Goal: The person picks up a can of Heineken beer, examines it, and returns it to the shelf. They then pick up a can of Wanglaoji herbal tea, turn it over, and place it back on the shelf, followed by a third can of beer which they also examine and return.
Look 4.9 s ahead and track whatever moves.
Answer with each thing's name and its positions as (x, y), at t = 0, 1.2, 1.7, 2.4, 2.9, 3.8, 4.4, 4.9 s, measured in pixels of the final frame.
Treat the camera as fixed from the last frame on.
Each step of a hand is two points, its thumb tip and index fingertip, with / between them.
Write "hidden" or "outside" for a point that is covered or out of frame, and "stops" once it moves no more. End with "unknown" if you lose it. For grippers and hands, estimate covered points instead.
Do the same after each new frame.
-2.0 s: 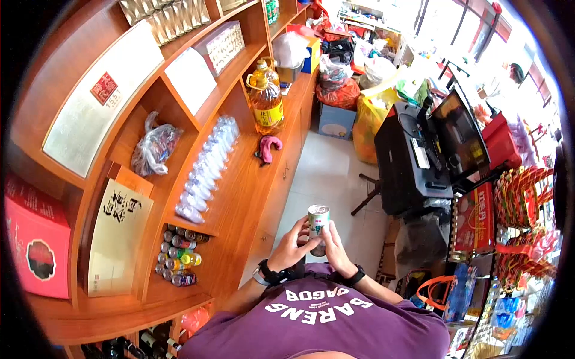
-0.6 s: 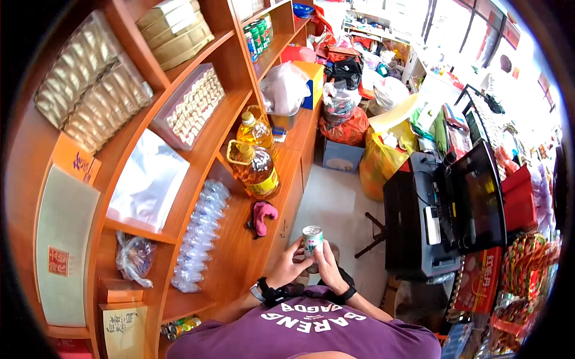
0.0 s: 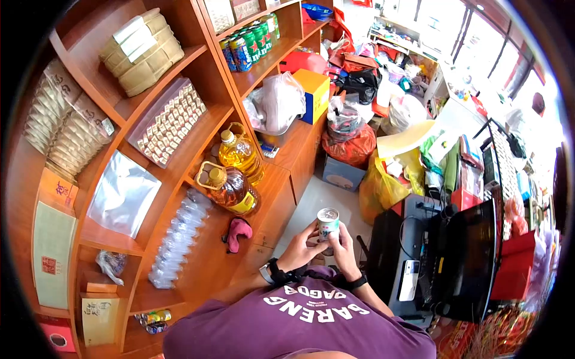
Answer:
pale green herbal tea can: (328, 224) (328, 121) (287, 94) (233, 63) (217, 67) (215, 69) (224, 63) (224, 63)
left hand: (328, 242)/(322, 214) (329, 130)/(321, 122) (300, 102)/(287, 98) (245, 61)/(231, 61) (226, 66)/(214, 65) (224, 68)/(213, 69) (277, 85)/(276, 81) (282, 137)/(277, 140)
right hand: (328, 232)/(328, 218) (327, 127)/(329, 116) (292, 92)/(284, 87) (273, 63)/(264, 48) (255, 62)/(252, 54) (257, 62)/(257, 57) (294, 82)/(293, 79) (290, 135)/(285, 134)

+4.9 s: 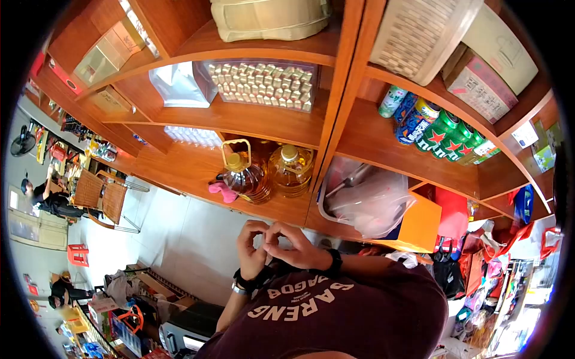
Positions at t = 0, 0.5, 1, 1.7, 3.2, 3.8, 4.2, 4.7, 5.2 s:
left hand: (271, 234)/(268, 229) (201, 241)/(199, 238) (163, 262)/(161, 262) (144, 254)/(143, 255) (111, 206)/(110, 207) (95, 205)/(95, 205) (87, 211)/(88, 211) (85, 207)/(86, 207) (78, 186)/(78, 185)
right hand: (266, 247)/(268, 240) (201, 244)/(204, 246) (162, 266)/(170, 267) (141, 250)/(151, 252) (105, 205)/(114, 207) (90, 204)/(99, 209) (82, 209)/(89, 214) (84, 206)/(91, 211) (76, 184)/(84, 188)

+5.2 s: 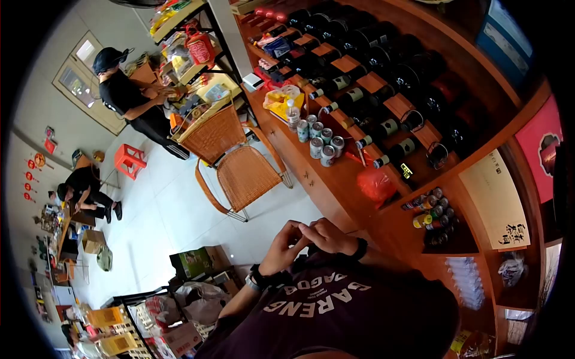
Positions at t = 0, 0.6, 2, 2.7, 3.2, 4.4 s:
pale green herbal tea can: (303, 131) (303, 131) (286, 135) (275, 156) (289, 175) (369, 332)
left hand: (307, 235)/(305, 228) (302, 187)/(313, 175) (287, 123)/(288, 119) (271, 128)/(277, 139) (281, 179)/(294, 173) (364, 332)/(371, 327)
right hand: (301, 226)/(311, 239) (310, 180)/(309, 202) (298, 174)/(302, 178) (270, 159)/(283, 156) (280, 179)/(296, 174) (361, 342)/(373, 332)

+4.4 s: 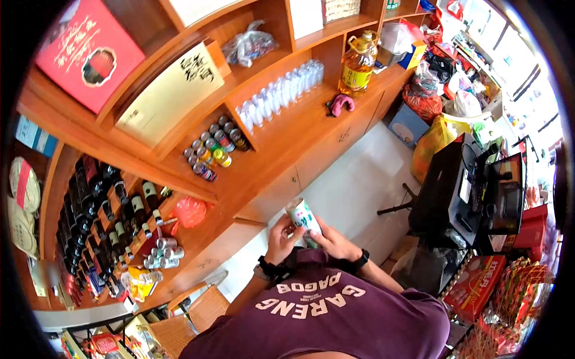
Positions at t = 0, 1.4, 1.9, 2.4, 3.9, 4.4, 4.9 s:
pale green herbal tea can: (304, 220) (370, 108) (390, 99) (418, 89) (439, 69) (427, 46) (418, 15)
left hand: (302, 227)/(300, 218) (363, 118)/(363, 123) (382, 106)/(381, 110) (413, 97)/(412, 98) (437, 73)/(433, 74) (428, 53)/(423, 49) (421, 22)/(412, 15)
right hand: (311, 231)/(307, 213) (369, 121)/(365, 121) (387, 111)/(383, 110) (414, 100)/(410, 99) (435, 77)/(435, 78) (423, 57)/(425, 59) (418, 32)/(411, 20)

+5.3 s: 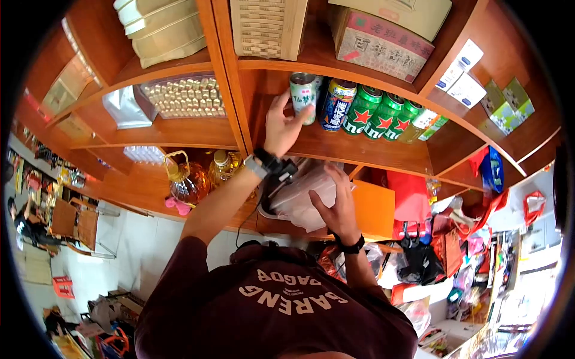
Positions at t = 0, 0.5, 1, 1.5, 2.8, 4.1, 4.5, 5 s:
pale green herbal tea can: (303, 97) (293, 89) (293, 86) (305, 90) hidden hidden hidden hidden
left hand: (311, 105)/(298, 86) (300, 94)/(291, 84) (302, 90)/(290, 78) (301, 200)/(289, 188) (132, 270)/(131, 272) (81, 271)/(79, 273) (80, 259)/(78, 261) (78, 253)/(77, 255)
right hand: (314, 189)/(327, 165) (327, 208)/(328, 201) (314, 228)/(313, 221) (305, 248)/(300, 243) (149, 278)/(149, 276) (93, 269)/(94, 270) (87, 258)/(89, 259) (82, 254)/(84, 254)

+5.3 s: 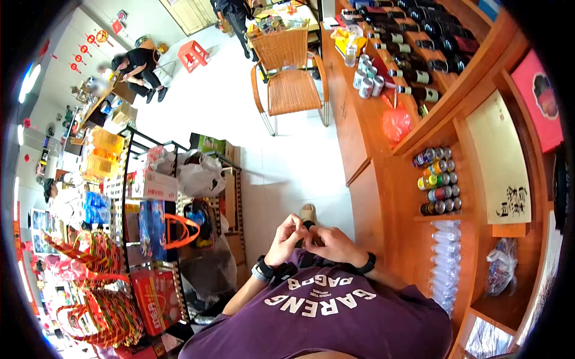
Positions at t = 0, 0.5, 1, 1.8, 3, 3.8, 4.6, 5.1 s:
pale green herbal tea can: (364, 63) (364, 63) (364, 63) (364, 63) (366, 67) (347, 55) (340, 66) (348, 129)
left hand: (303, 226)/(298, 227) (275, 169)/(272, 168) (289, 142)/(286, 142) (297, 71)/(296, 71) (359, 66)/(372, 59) (348, 57)/(354, 51) (346, 61)/(354, 64) (349, 127)/(365, 135)
right hand: (305, 245)/(309, 238) (277, 185)/(283, 181) (276, 151)/(283, 152) (290, 75)/(294, 78) (330, 57)/(333, 60) (320, 53)/(325, 54) (328, 67)/(348, 72) (334, 118)/(352, 141)

